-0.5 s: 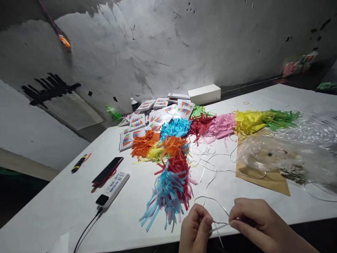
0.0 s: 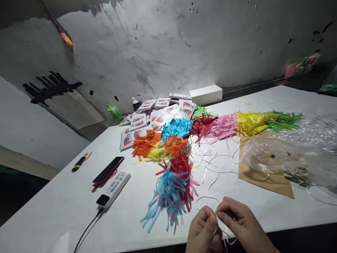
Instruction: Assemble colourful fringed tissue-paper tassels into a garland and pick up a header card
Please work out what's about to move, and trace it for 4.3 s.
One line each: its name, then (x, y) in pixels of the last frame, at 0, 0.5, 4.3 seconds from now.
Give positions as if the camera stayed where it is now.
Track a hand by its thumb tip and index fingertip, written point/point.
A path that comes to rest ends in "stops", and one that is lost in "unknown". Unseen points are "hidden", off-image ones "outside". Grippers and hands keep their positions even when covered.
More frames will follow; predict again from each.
white string: (215, 214) (230, 199) (196, 156)
yellow paper tassel: (156, 153) (156, 153) (161, 160)
right hand: (221, 215)/(219, 218) (247, 189)/(247, 192) (165, 157)/(160, 157)

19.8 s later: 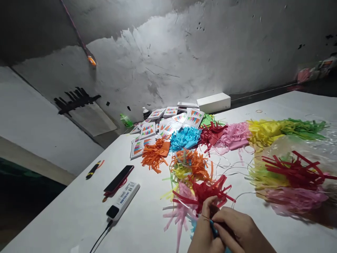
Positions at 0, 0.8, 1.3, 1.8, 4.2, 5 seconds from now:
white string: (207, 219) (221, 212) (221, 219) (222, 227) (235, 166) (226, 183)
blue paper tassel: hidden (213, 246) (217, 249) (214, 245) (232, 247) (232, 247)
orange paper tassel: (197, 165) (197, 165) (197, 165) (197, 165) (201, 173) (215, 236)
red paper tassel: (210, 193) (210, 193) (210, 193) (210, 193) (184, 200) (186, 203)
right hand: (217, 227)/(210, 228) (224, 222)/(221, 224) unknown

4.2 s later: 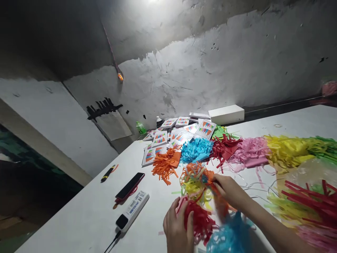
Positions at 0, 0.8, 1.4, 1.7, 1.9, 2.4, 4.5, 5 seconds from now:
white string: (255, 187) (246, 207) (237, 225) (237, 224) (244, 249) (248, 251) (281, 213) (254, 214)
orange paper tassel: (217, 191) outside outside outside outside outside (312, 204) (296, 207)
left hand: (189, 213)/(190, 202) (233, 252)/(235, 250) outside outside outside outside unknown

